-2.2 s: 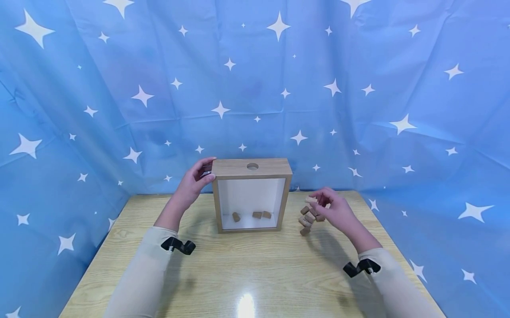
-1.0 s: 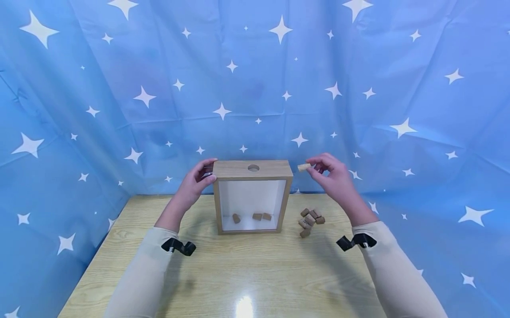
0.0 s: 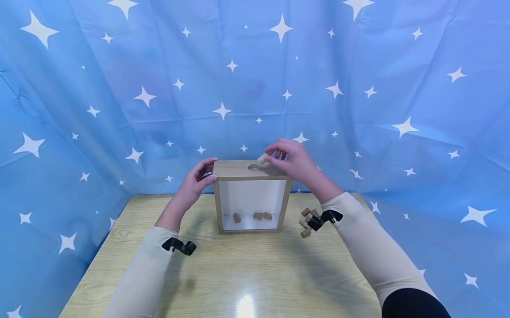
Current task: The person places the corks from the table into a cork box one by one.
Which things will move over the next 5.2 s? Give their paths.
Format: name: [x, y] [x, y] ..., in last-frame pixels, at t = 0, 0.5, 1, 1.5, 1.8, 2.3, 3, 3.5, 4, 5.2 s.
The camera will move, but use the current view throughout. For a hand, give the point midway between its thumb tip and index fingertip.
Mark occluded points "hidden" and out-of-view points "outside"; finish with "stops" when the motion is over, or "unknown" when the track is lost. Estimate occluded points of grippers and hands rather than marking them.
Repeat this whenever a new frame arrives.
pale cork: [263, 159] [254, 165] [250, 190] [246, 215] stops
right hand: [271, 156] [263, 162] [265, 164] [287, 166] [305, 172] [314, 196] [313, 226] [313, 230] [313, 233] [316, 236]

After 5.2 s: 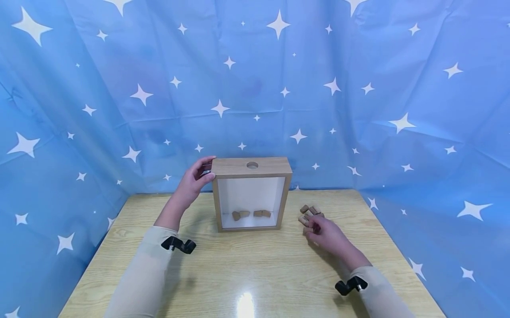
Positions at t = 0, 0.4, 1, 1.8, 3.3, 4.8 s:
brown cork: [308, 230] [309, 223] [309, 211] [309, 176] [262, 157] [237, 222]
right hand: [315, 233] [317, 225] [316, 211] [316, 178] [266, 157] [272, 161]

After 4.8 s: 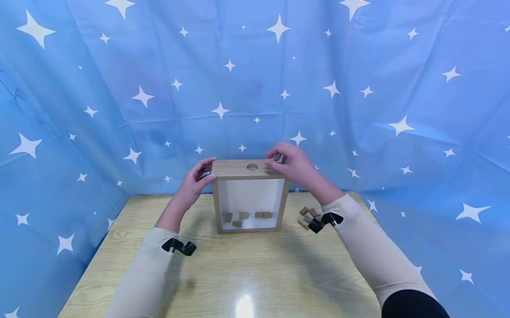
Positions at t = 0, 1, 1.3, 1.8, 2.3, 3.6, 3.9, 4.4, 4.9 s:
right hand: [272, 163] [312, 177] [315, 191] [314, 208] [310, 219] [309, 228] [309, 230] [308, 225] [306, 216]

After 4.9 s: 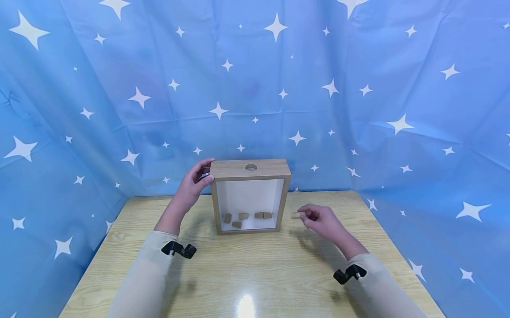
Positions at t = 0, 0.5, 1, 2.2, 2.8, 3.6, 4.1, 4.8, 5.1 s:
long pale cork: [298, 215] [297, 204] [296, 196] [285, 174] [269, 162] [254, 164] [252, 165] [229, 224] [229, 224]
right hand: [305, 216] [307, 206] [306, 199] [296, 174] [281, 161] [262, 162] [259, 163] [263, 164] [270, 165]

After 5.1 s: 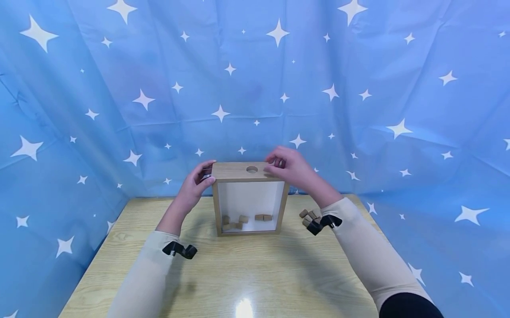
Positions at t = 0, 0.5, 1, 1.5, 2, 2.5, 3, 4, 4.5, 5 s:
brown cork: [318, 221] [318, 221] [318, 221] [318, 221] [318, 221] [319, 221] [319, 222] [319, 213] [315, 191] [309, 170]
right hand: [271, 167] [294, 171] [315, 186] [321, 204] [325, 215] [324, 222] [325, 223] [324, 215] [320, 193] [313, 172]

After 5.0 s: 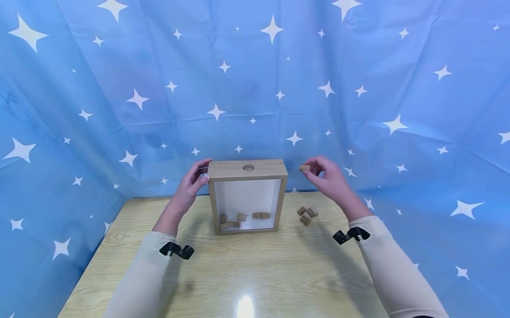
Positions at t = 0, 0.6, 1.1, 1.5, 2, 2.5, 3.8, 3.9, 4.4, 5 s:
brown cork: [304, 168] [283, 158] [269, 156] [260, 156] [253, 161] [249, 164] [252, 219] stops
right hand: [310, 170] [291, 159] [276, 156] [266, 156] [259, 160] [257, 162] [290, 172] [298, 175] [311, 198] [309, 218]

